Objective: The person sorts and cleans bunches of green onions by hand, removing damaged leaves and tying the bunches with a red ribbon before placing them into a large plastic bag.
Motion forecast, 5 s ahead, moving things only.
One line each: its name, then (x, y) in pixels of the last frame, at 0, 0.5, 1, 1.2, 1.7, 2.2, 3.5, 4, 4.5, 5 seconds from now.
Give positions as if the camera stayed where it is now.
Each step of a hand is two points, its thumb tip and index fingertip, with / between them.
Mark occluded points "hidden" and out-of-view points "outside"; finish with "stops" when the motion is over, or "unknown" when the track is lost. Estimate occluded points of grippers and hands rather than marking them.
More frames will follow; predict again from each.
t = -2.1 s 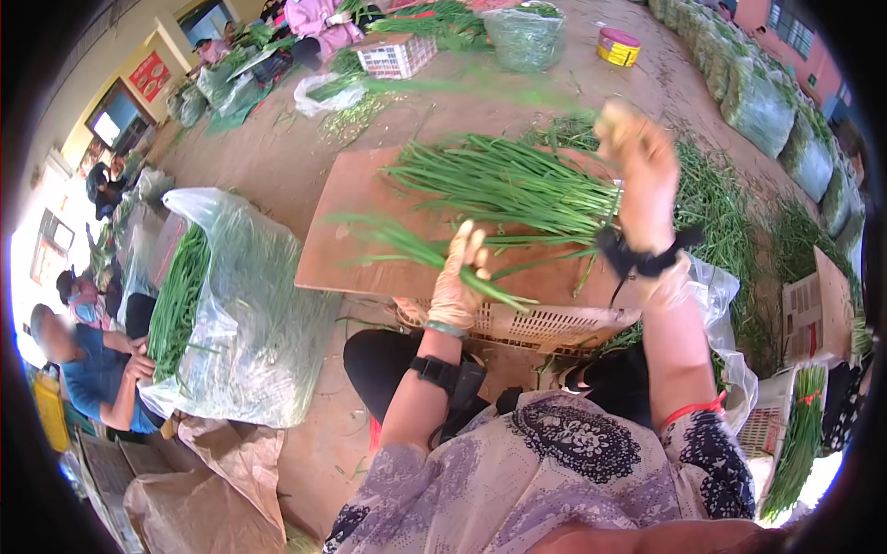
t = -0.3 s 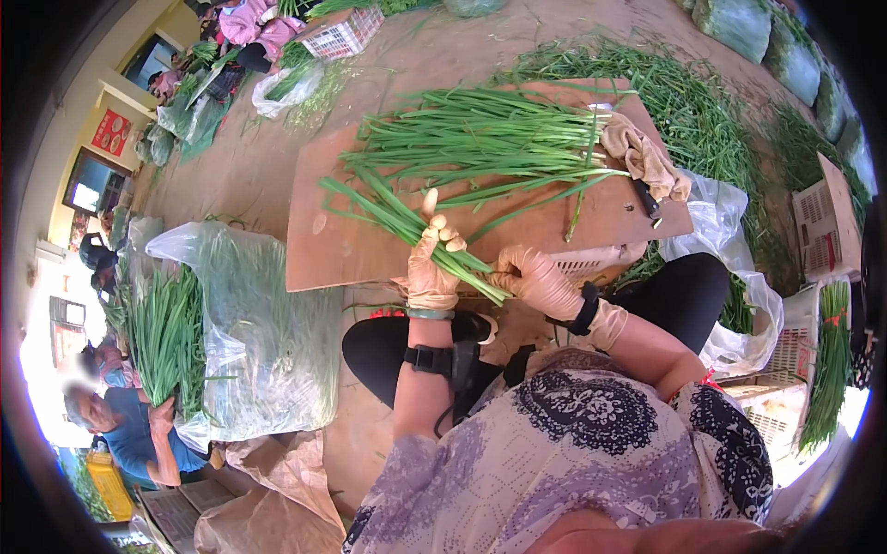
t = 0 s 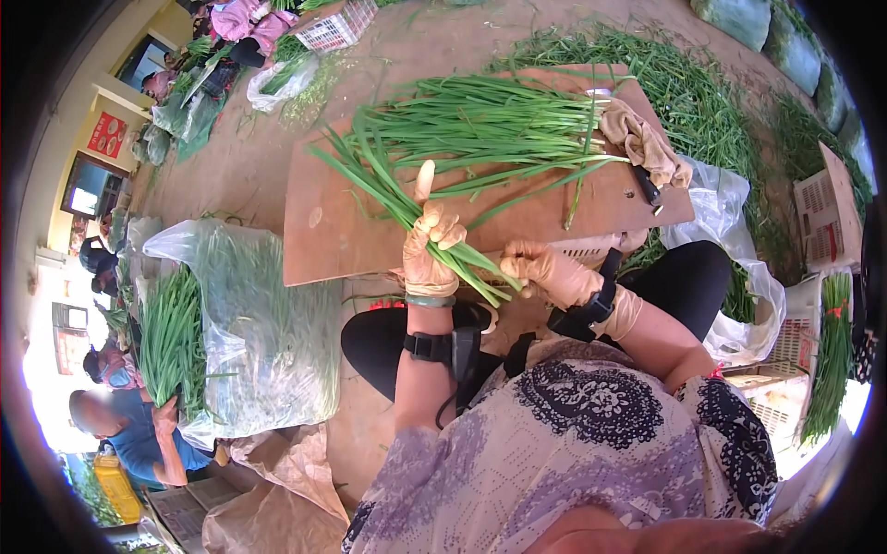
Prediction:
bunch of green onions: (413, 216) (407, 218) (356, 217) (481, 190) (464, 182) (433, 190) (353, 192) (371, 190) (379, 204) (375, 211)
large pile of green onions: (485, 125) (485, 125) (485, 125) (485, 125) (485, 125) (485, 125) (485, 125) (468, 146) (558, 123) (558, 125)
single green onion: (541, 190) (541, 190) (522, 210) (523, 198) (523, 198) (523, 198) hidden hidden hidden hidden
left hand: (420, 219)/(425, 171) (417, 205)/(416, 184) (405, 217)/(400, 204) (505, 196)/(505, 186) (498, 196)/(500, 189) (476, 209)/(475, 197) (389, 190)/(398, 183) (401, 194)/(409, 190) (403, 204)/(411, 197) (401, 204)/(407, 208)
right hand: (506, 266)/(507, 270) (574, 239)/(577, 233) (596, 232)/(600, 222) (567, 223)/(570, 217) (755, 196)/(754, 194) (730, 145)/(727, 134) (585, 164)/(576, 131) (530, 170)/(511, 116) (595, 141)/(599, 109) (551, 225)/(518, 190)

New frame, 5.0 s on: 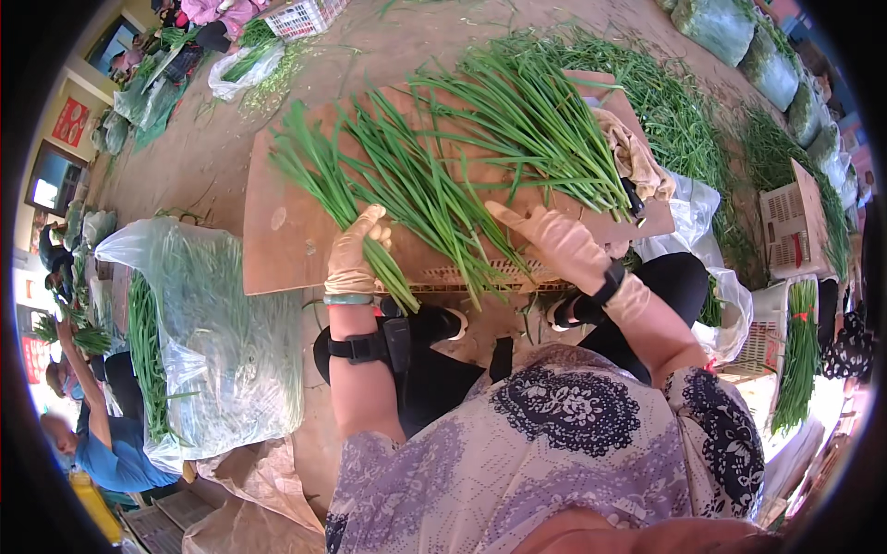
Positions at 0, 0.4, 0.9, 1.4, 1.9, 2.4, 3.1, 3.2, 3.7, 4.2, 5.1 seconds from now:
bunch of green onions: (346, 215) (349, 213) (431, 194) (428, 186) (304, 235) (304, 250) (343, 241) (372, 234) (318, 234) (329, 225) (379, 212)
few green onion stalks: hidden hidden hidden hidden hidden hidden (469, 147) (426, 212) hidden hidden hidden
left hand: (375, 208)/(381, 212) (376, 211)/(385, 213) (472, 203)/(475, 198) (467, 214)/(468, 204) (345, 242)/(343, 228) (336, 242)/(335, 228) (372, 238)/(380, 224) (399, 227)/(409, 216) (346, 222)/(349, 202) (369, 228)/(373, 219) (431, 251)/(422, 237)
right hand: (534, 234)/(504, 197) (538, 222)/(524, 206) (513, 236)/(491, 227) (610, 175)/(604, 150) (599, 267)/(582, 257) (654, 120)/(657, 108) (525, 190)/(525, 193) (483, 259)/(492, 249) (545, 234)/(553, 238) (555, 159)/(554, 165) (447, 236)/(448, 215)

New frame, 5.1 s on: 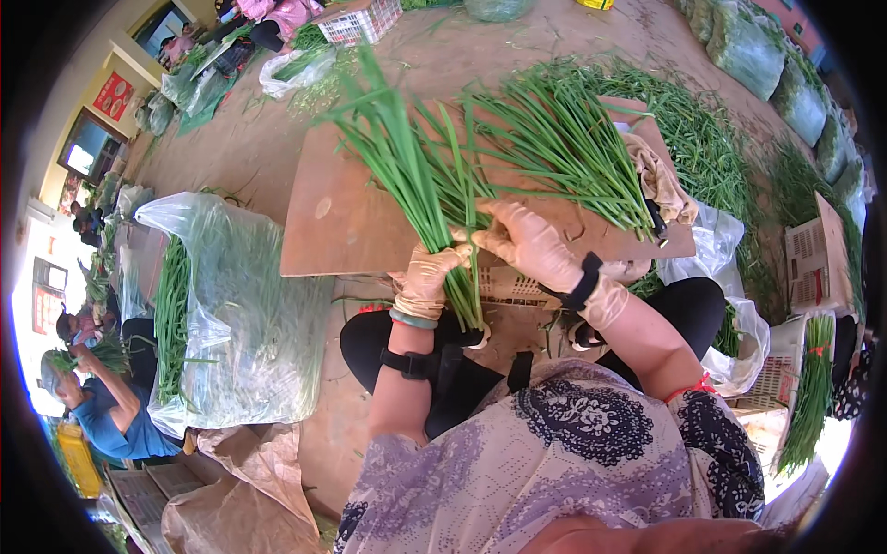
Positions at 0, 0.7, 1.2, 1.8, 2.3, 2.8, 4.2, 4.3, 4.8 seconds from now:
bunch of green onions: (423, 208) (403, 209) (402, 229) (374, 233) (373, 233) (379, 232) (412, 220) (413, 225) (405, 212)
small pile of green onions: (464, 173) (464, 173) (464, 173) (464, 193) (482, 190) stops
left hand: (467, 249)/(460, 236) (450, 227)/(443, 218) (420, 228)/(437, 220) (395, 220)/(404, 215) (398, 221)/(408, 217) (401, 224)/(409, 218) (425, 215)/(448, 210) (434, 227)/(444, 224) (447, 231)/(445, 224)
right hand: (483, 235)/(486, 217) (646, 143)/(644, 126) (477, 290)/(485, 286) (521, 248)/(527, 215) (568, 202)/(565, 187) (713, 120)/(719, 104) (490, 266)/(474, 248) (494, 300)/(473, 286) (468, 258)/(467, 257)

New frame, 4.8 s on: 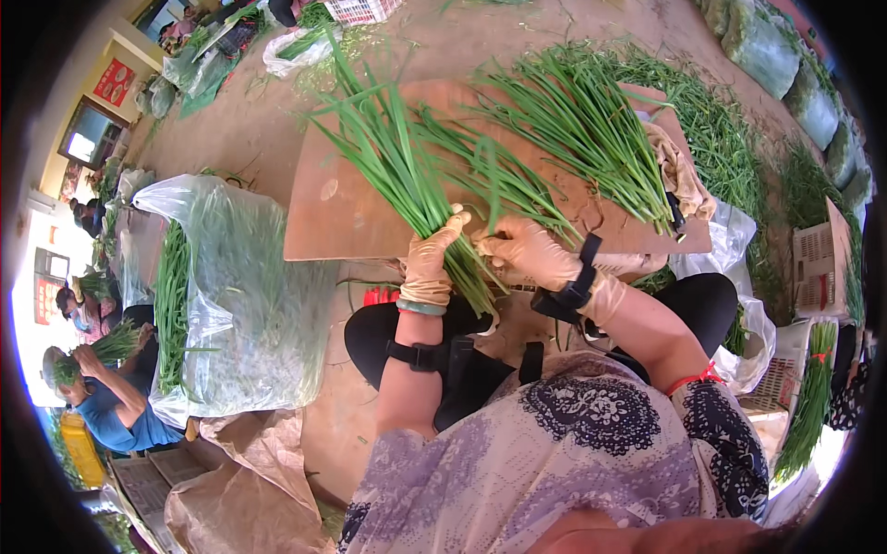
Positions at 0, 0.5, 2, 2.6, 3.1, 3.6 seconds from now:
bunch of green onions: (416, 197) (401, 206) (389, 202) (419, 202) (391, 189) (371, 216)
single green onion: hidden hidden (540, 102) (462, 222) hidden hidden
left hand: (460, 218)/(457, 210) (444, 202)/(439, 196) (428, 212)/(431, 192) (443, 205)/(452, 192) (452, 208)/(434, 185) (417, 209)/(406, 191)
right hand: (482, 247)/(480, 245) (729, 120)/(733, 105) (612, 112)/(622, 106) (517, 269)/(494, 253) (502, 258)/(494, 248) (684, 191)/(676, 181)

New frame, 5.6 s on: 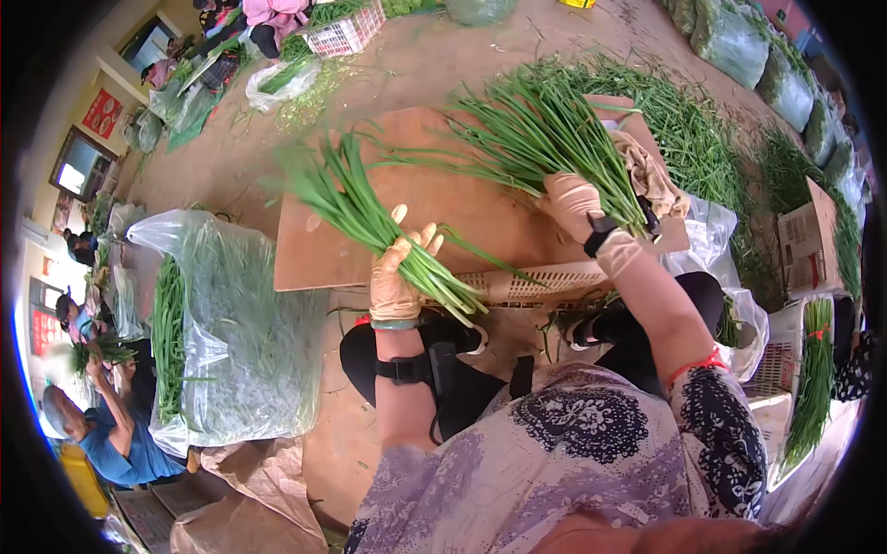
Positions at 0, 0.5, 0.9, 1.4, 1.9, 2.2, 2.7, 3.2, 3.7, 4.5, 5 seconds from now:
bunch of green onions: (377, 233) (343, 235) (339, 234) (333, 236) (357, 135) (379, 138) (449, 172) (456, 173) (453, 170) (436, 157) (436, 157)
red ribbon strip: hidden hidden hidden hidden hidden hidden hidden hidden hidden (357, 356) (307, 328)
left hand: (411, 245)/(406, 209) (387, 254)/(375, 220) (382, 246)/(371, 218) (384, 244)/(371, 217) (461, 173)/(435, 143) (494, 188)/(478, 163) (409, 207)/(410, 197) (362, 382)/(363, 377) (386, 375)/(382, 377) (362, 380)/(361, 374) (339, 365)/(334, 357)
right hand: (545, 194)/(554, 191) (630, 129)/(622, 127) (489, 233)/(524, 214) (604, 208)/(593, 200) (444, 234)/(458, 158) (455, 218)/(471, 168) (458, 235)/(453, 231) (483, 230)/(479, 210) (480, 235)/(493, 190) (516, 219)/(514, 199) (311, 298)/(313, 282)

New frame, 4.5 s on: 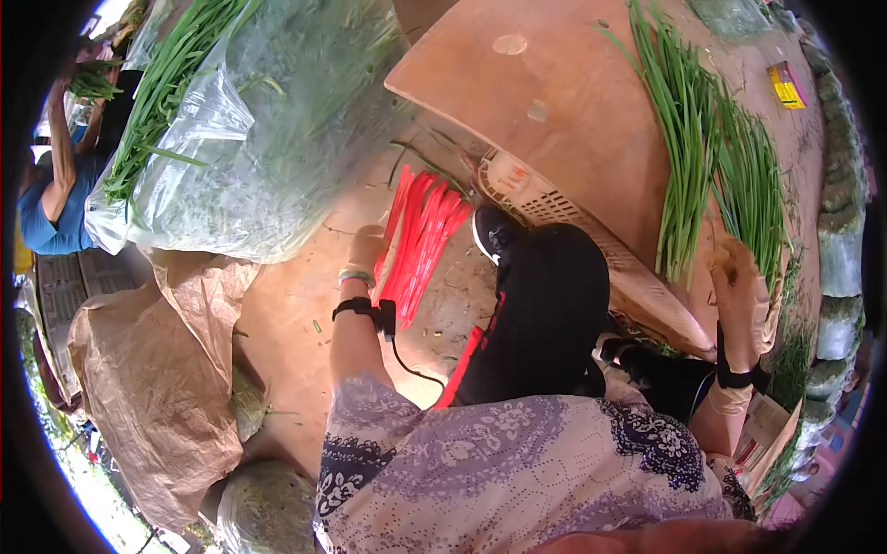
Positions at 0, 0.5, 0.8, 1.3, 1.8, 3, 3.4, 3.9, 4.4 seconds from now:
bunch of green onions: (685, 152) (685, 152) (685, 152) (685, 152) (685, 152) (685, 152) (725, 173) (686, 144) (814, 140)
red ribbon strip: (394, 215) (432, 187) (491, 111) (490, 99) (546, 109) (552, 100) stops
left hand: (380, 241)/(382, 234) (405, 240)/(406, 226) (402, 241)/(404, 231) (476, 67)/(485, 74) (449, 33)/(449, 31) (568, 141)/(578, 106) (575, 164)/(595, 114) (677, 138)/(634, 118) (773, 187)/(774, 152)
right hand: (715, 262)/(723, 243) (474, 150)/(485, 128) (604, 66)/(606, 66) (624, 132)/(609, 141) (633, 179)/(632, 189) (601, 167)/(603, 188) (707, 180)/(690, 199) (666, 165)/(668, 183) (727, 176)/(744, 147)

